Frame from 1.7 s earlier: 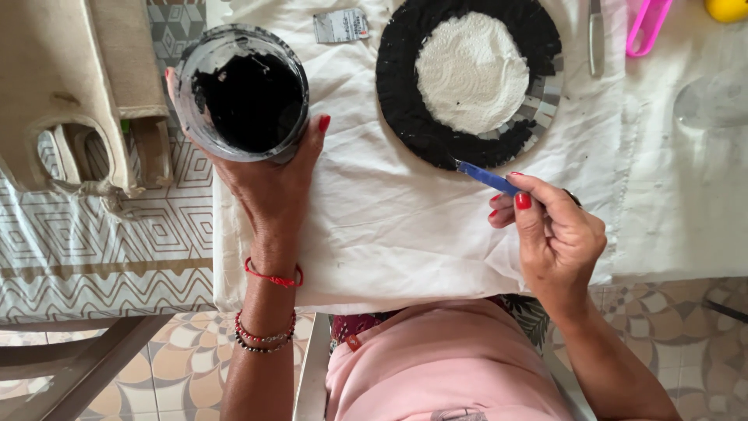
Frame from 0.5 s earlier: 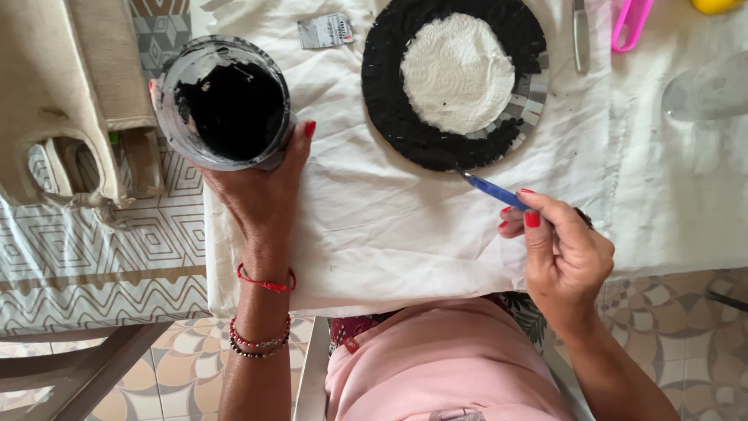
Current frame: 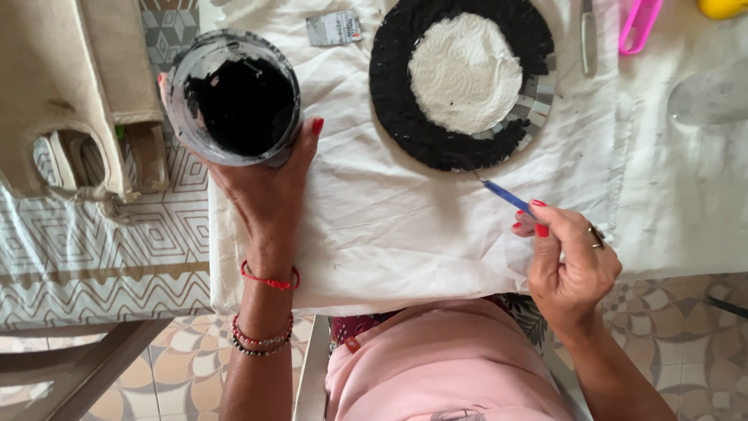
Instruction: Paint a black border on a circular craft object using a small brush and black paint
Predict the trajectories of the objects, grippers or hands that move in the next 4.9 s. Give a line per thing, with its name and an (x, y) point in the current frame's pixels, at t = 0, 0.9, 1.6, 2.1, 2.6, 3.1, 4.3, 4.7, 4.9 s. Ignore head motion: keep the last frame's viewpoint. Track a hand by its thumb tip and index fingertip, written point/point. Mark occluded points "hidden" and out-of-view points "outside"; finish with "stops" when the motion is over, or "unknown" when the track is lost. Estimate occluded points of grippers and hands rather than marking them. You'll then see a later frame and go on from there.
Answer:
plastic cup of black paint: (234, 99) (228, 100) (239, 101) (334, 151) (341, 148) (345, 151) (324, 120) (301, 116) (234, 104)
spoon with bright blue handle: (496, 189) (511, 189) (516, 187) (401, 188) (347, 164) (349, 162) (418, 152) (457, 152) (535, 159)
left hand: (317, 116)/(167, 90) (311, 120)/(200, 101) (320, 118)/(168, 88) (312, 136)/(289, 95) (316, 139)/(301, 99) (318, 140)/(303, 102) (320, 129)/(247, 87) (322, 125)/(187, 105) (322, 129)/(139, 138)
right hand: (548, 224)/(535, 210) (562, 224)/(549, 212) (570, 219)/(557, 209) (456, 228)/(464, 212) (366, 167)/(354, 158) (374, 165)/(360, 157) (498, 155)/(477, 152) (548, 148)/(520, 148) (627, 158)/(591, 164)

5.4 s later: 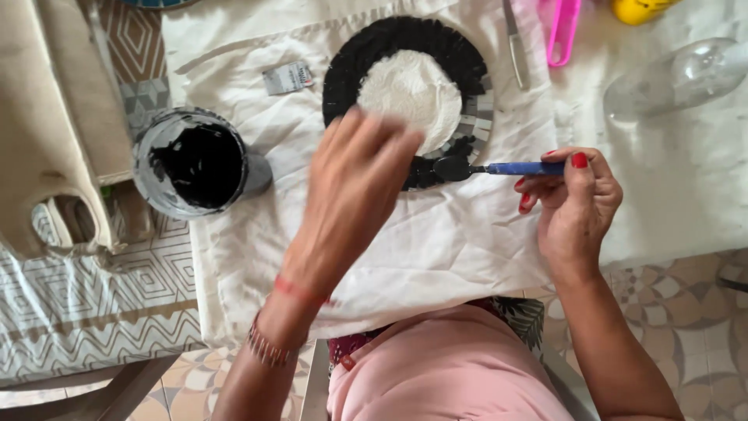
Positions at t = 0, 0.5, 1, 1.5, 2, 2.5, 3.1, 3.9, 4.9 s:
spoon with bright blue handle: (505, 168) (496, 167) (488, 165) (489, 158) (498, 155) (498, 145) (497, 146) (480, 151) (492, 151)
left hand: (400, 152)/(414, 144) (426, 148)/(414, 135) (427, 145)/(414, 141) (423, 143)/(407, 140) (426, 142)/(410, 142) (424, 142)/(411, 142) (419, 140)/(406, 141) stops
right hand: (575, 156)/(550, 166) (565, 145)/(538, 159) (560, 141)/(533, 154) (558, 135)/(533, 145) (569, 134)/(547, 143) (566, 116)/(546, 128) (565, 115)/(544, 128) (544, 124)/(524, 133) (559, 130)/(540, 139)

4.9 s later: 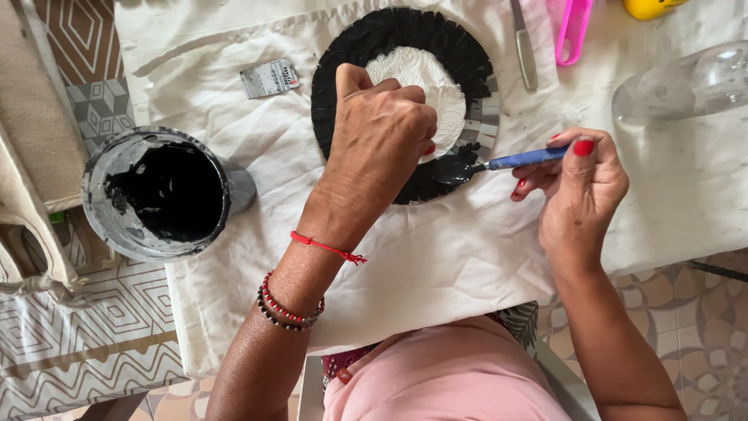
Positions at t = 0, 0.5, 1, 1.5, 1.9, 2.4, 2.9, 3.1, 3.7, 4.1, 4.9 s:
spoon with bright blue handle: (505, 161) (523, 153) (515, 156) (523, 154) (522, 149) (528, 141) (535, 133) (534, 134) (540, 132) (537, 132) (520, 157)
left hand: (419, 148)/(408, 148) (435, 149)/(411, 150) (426, 140)/(426, 163) (415, 135)/(418, 161) stops
right hand: (582, 142)/(556, 148) (605, 138)/(576, 145) (598, 137)/(567, 143) (607, 135)/(576, 142) (608, 131)/(575, 138) (616, 125)/(583, 133) (621, 118)/(589, 126) (622, 117)/(591, 125) (631, 123)/(601, 127) (624, 121)/(594, 126) (604, 145)/(575, 149)

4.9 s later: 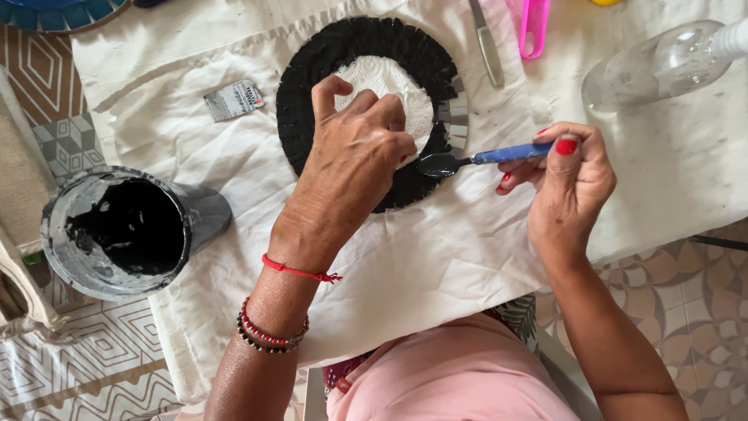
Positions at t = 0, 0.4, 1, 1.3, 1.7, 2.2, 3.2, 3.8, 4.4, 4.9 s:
spoon with bright blue handle: (490, 157) (499, 148) (518, 135) (537, 122) (517, 125) (507, 115) (509, 90) (511, 105) (507, 86) (509, 73)
left hand: (383, 148)/(392, 169) (384, 149)/(393, 168) (392, 136)/(389, 166) (384, 128)/(403, 141) (392, 123)/(411, 124) (402, 122)/(410, 128) (400, 126)/(408, 131) (397, 128)/(411, 129) (392, 129)/(409, 130) (388, 132)/(410, 131)
right hand: (569, 139)/(544, 144) (578, 129)/(553, 137) (604, 117)/(576, 124) (636, 107)/(603, 111) (601, 105)/(574, 109) (587, 91)/(563, 99) (593, 64)/(566, 72) (593, 76)/(564, 85) (589, 54)/(561, 64) (590, 51)/(565, 56)

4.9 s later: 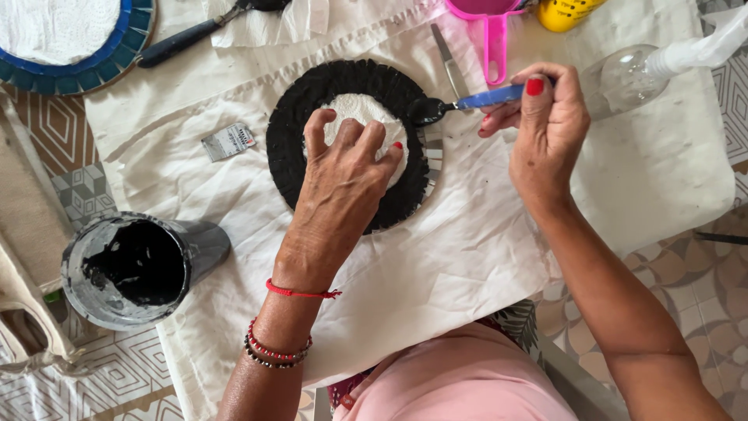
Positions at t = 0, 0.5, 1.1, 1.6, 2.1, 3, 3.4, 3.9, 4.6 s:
spoon with bright blue handle: (470, 102) (474, 130) (473, 93) (460, 87) (471, 105) (460, 102) (461, 93) (443, 66) (422, 75)
left hand: (368, 160)/(387, 158) (366, 158)/(389, 154) (371, 159)/(390, 152) (373, 158)/(389, 153) (382, 150)/(386, 152) (376, 152)/(387, 150) (373, 150)/(384, 153) (374, 150)/(373, 155) (360, 141)/(369, 140)
right hand: (535, 81)/(518, 84) (539, 99)/(518, 107) (541, 64)/(521, 74) (520, 60)/(505, 68) (534, 71)/(516, 81) (521, 76)/(506, 83) (522, 66)/(506, 72) (502, 34)/(490, 44) (454, 74)/(461, 60)

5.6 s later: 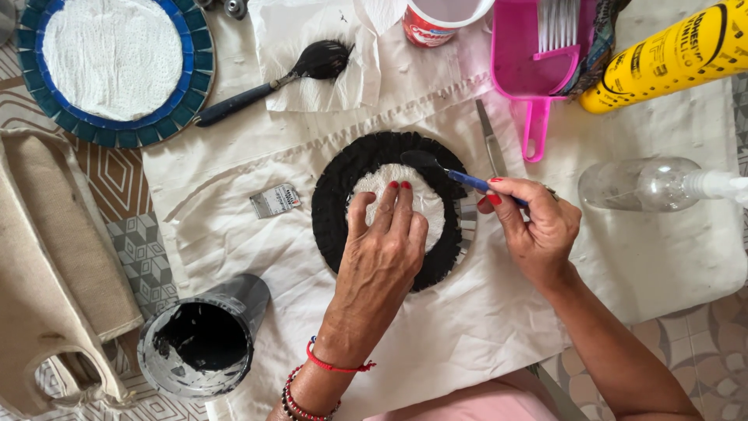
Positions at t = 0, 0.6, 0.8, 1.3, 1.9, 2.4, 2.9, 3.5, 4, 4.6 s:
spoon with bright blue handle: (462, 178) (461, 172) (447, 162) (437, 168) (445, 161) (445, 166) (427, 159) (423, 167) (426, 167) (435, 165)
right hand: (491, 190)/(494, 187) (494, 184)/(496, 178) (481, 172)/(479, 163) (473, 176)/(471, 172) (484, 170)/(481, 168) (484, 173)/(481, 171) (464, 165)/(460, 162) (460, 168)/(457, 169) (468, 168)/(464, 169) (474, 170)/(472, 168)

